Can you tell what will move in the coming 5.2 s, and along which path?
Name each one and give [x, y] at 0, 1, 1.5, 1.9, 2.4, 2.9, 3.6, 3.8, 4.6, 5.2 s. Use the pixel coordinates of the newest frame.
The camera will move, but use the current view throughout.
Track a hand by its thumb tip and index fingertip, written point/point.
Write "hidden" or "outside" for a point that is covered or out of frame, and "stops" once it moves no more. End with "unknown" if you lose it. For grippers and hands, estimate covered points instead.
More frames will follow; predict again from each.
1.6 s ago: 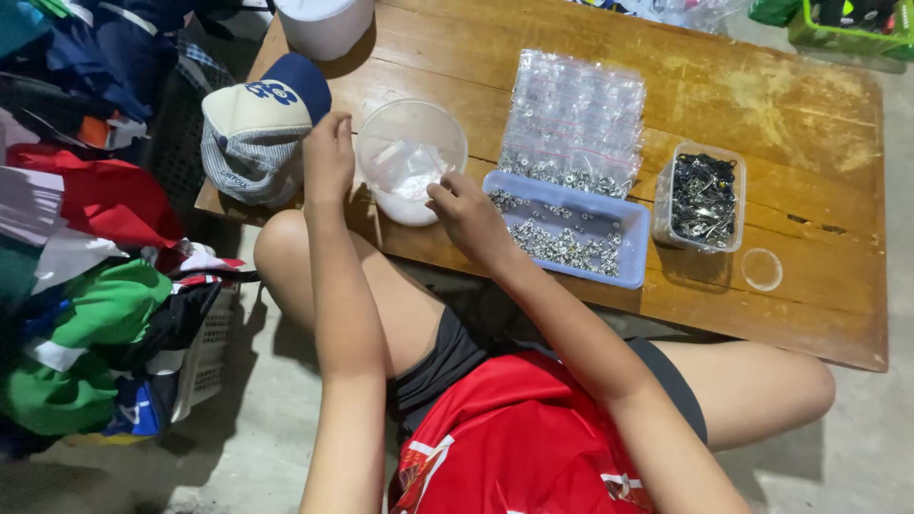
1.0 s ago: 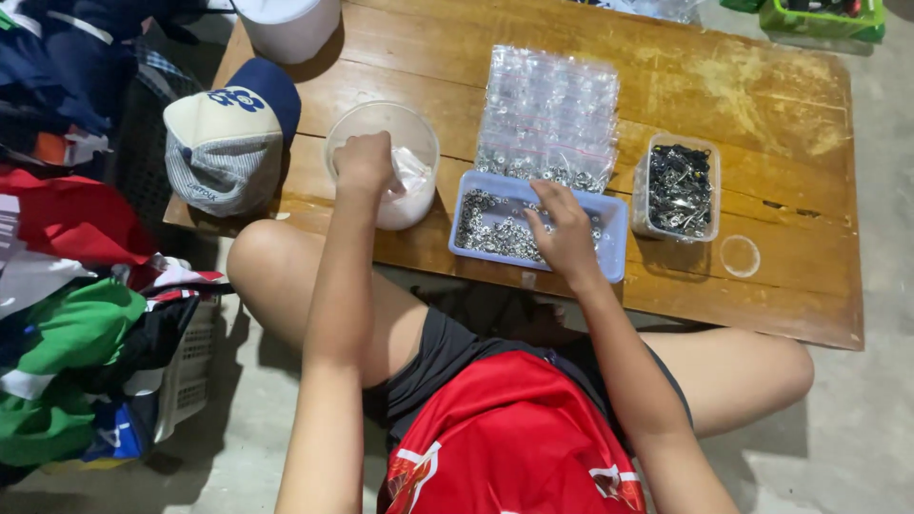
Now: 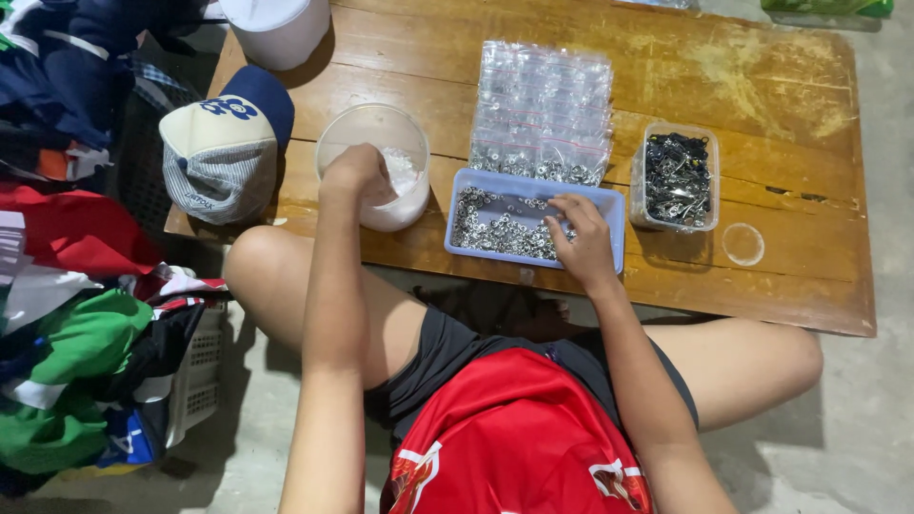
clear round plastic tub: [374, 167] [366, 196] [366, 196] [368, 167] stops
small clear zip bag: hidden [540, 208] [443, 287] [451, 237] [559, 215] [550, 215] [549, 215] [561, 212] [553, 217] [545, 218]
left hand: [389, 196]/[390, 187] [531, 210]/[523, 210] [436, 295]/[431, 297] [452, 229]/[440, 236] [557, 208]/[563, 207] [548, 209]/[545, 209] [542, 213]/[548, 213] [547, 213]/[561, 211] [551, 219]/[548, 217] [545, 219]/[544, 220]
right hand: [547, 217]/[549, 203] [571, 207]/[562, 200] [571, 209]/[563, 204] [565, 210]/[560, 205] [574, 211]/[572, 208] [567, 213]/[568, 199] [559, 214]/[556, 219] [563, 212]/[563, 218] [554, 221]/[557, 227] [552, 221]/[551, 223]

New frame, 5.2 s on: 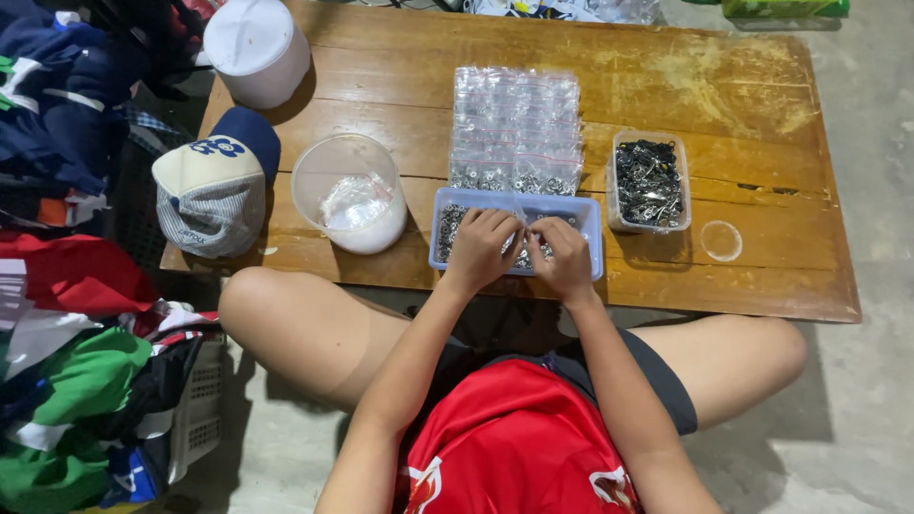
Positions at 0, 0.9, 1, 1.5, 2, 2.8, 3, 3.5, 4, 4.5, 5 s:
left hand: [521, 230]/[521, 230] [518, 229]/[508, 240] [516, 230]/[506, 239] [522, 238]/[511, 246] [530, 247]/[541, 210] [532, 244]/[537, 231] [531, 243]/[533, 238] [532, 243]/[530, 239] [529, 237]/[527, 208] [536, 233]/[526, 195] [520, 224]/[517, 190]
right hand: [528, 231]/[527, 233] [528, 230]/[531, 236] [541, 228]/[543, 236] [531, 225]/[526, 220] [538, 229]/[537, 225] [532, 240]/[522, 223] [533, 242]/[521, 222] [531, 243]/[518, 220] [530, 234]/[535, 221] [557, 218]/[551, 227] [561, 214]/[556, 217]

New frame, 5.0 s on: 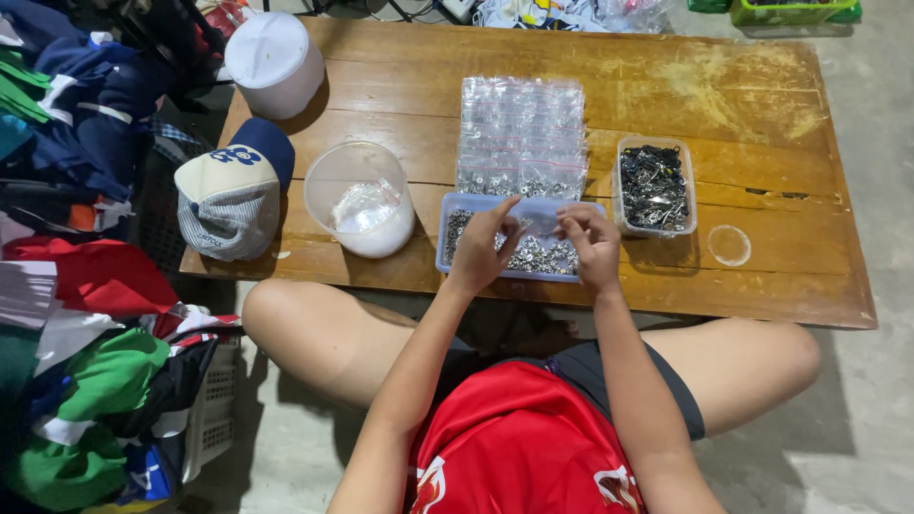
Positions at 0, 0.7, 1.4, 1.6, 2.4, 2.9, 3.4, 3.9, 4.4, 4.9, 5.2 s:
small clear zip bag: [536, 223] [532, 231] [530, 246] [530, 244] [470, 208] [461, 201] [459, 201] [470, 213] [510, 226] stops
handful of small metal rings: hidden hidden hidden hidden hidden hidden hidden hidden [565, 199] [545, 211] [543, 212]
left hand: [524, 228]/[521, 195] [536, 238]/[535, 201] [537, 245]/[541, 222] [534, 243]/[536, 234] [488, 206]/[484, 186] [467, 197]/[462, 174] [470, 199]/[459, 176] [497, 207]/[482, 178] [533, 235]/[518, 197] [533, 243]/[524, 207] [533, 242]/[524, 207]
right hand: [565, 219]/[560, 221] [544, 229]/[544, 227] [523, 251]/[526, 254] [519, 253]/[521, 256] [525, 242]/[533, 223] [488, 261]/[486, 225] [548, 265]/[541, 262] [550, 252]/[533, 239] [550, 211]/[544, 202] [532, 224]/[522, 214] [532, 221]/[519, 213]

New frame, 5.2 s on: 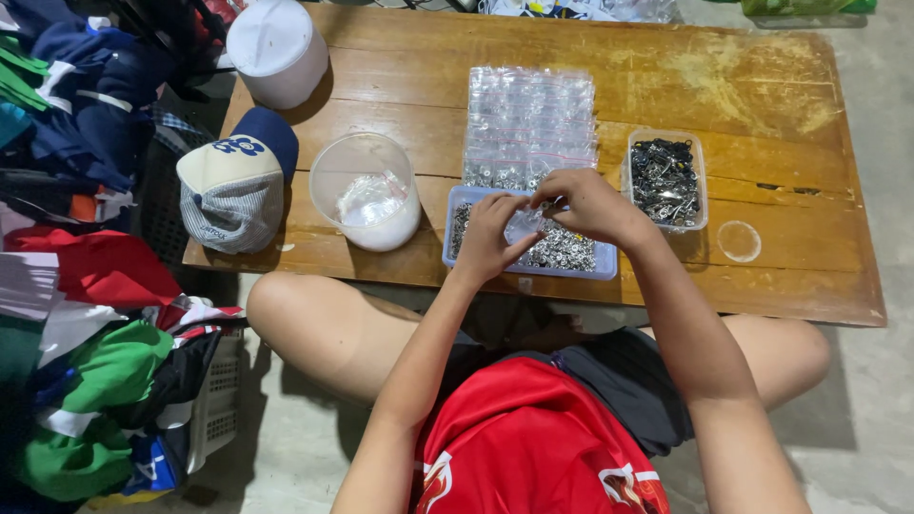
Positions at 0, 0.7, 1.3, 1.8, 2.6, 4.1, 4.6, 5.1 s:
small clear zip bag: [523, 226] [478, 201] [457, 203] [455, 202] [465, 203] [494, 206] [510, 221] [511, 215]
handful of small metal rings: [553, 206] [500, 216] [463, 223] [460, 222] hidden hidden hidden hidden
left hand: [542, 236]/[533, 201] [489, 192]/[497, 174] [434, 179]/[466, 164] [430, 177]/[471, 164] [448, 179]/[472, 170] [519, 206]/[506, 177] [525, 212]/[506, 185] [527, 214]/[508, 186]
right hand: [542, 215]/[529, 207] [556, 211]/[554, 218] [546, 233]/[534, 229] [524, 247]/[521, 218] [509, 232]/[506, 222] [514, 239]/[512, 232] [521, 212]/[521, 209] [534, 207]/[535, 195]

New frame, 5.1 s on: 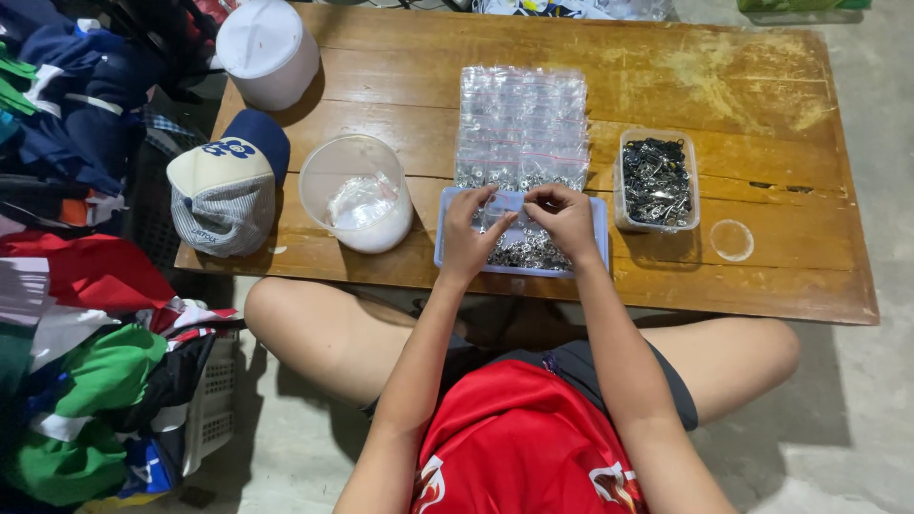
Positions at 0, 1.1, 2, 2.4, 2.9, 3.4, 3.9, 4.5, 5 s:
small clear zip bag: [501, 217] [514, 229] [514, 228] [523, 217] [521, 217] [528, 223] [523, 216] [513, 219] [510, 210]
left hand: [518, 216]/[498, 188] [524, 240]/[519, 206] [515, 235]/[513, 205] [528, 234]/[517, 191] [503, 214]/[510, 207] [523, 238]/[519, 214] [513, 223]/[504, 194] [523, 236]/[525, 183] [522, 220]/[513, 186]
right hand: [525, 208]/[526, 196] [521, 217]/[520, 216] [506, 226]/[517, 221] [536, 203]/[539, 211] [532, 207]/[542, 209] [546, 199]/[545, 213] [550, 197]/[547, 210] [517, 213]/[521, 211] [528, 211]/[526, 196]

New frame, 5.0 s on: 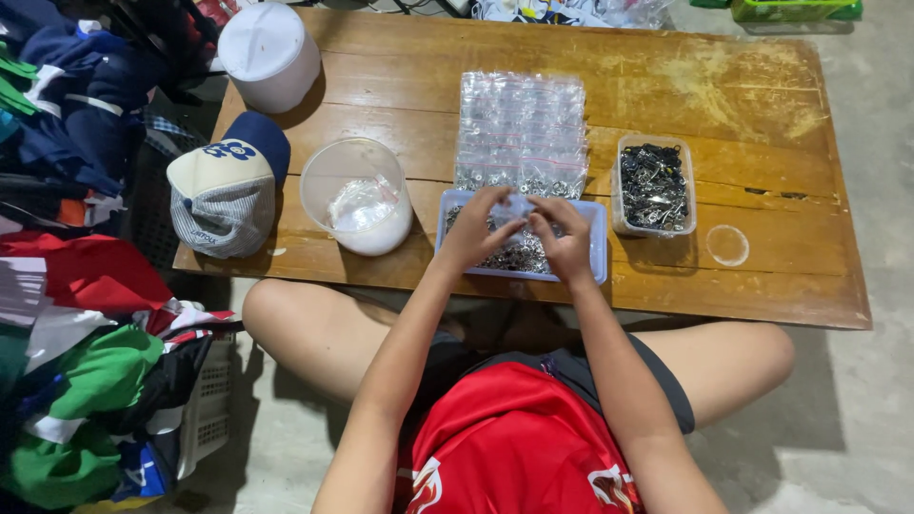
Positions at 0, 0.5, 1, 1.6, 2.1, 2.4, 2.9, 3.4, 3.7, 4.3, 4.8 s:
small clear zip bag: [510, 213] [437, 191] [435, 191] [435, 192] [440, 195] [444, 196] [483, 209] [506, 230] [511, 230] [521, 243] [522, 234]
handful of small metal rings: hidden hidden hidden hidden hidden [493, 223] [549, 214] [547, 218] [546, 221] [543, 218] [561, 211]
left hand: [522, 223]/[513, 189] [400, 171]/[436, 152] [398, 174]/[434, 150] [402, 173]/[434, 152] [409, 174]/[442, 153] [413, 172]/[448, 152] [507, 204]/[496, 184] [523, 227]/[510, 209] [531, 235]/[519, 210] [535, 260]/[534, 222] [530, 246]/[521, 207]
right hand: [528, 214]/[526, 199] [500, 229]/[503, 215] [458, 246]/[465, 228] [462, 250]/[459, 230] [471, 241]/[465, 234] [483, 232]/[475, 228] [548, 200]/[544, 193] [555, 190]/[542, 207] [557, 191]/[541, 202] [547, 197]/[537, 194] [579, 186]/[563, 184]

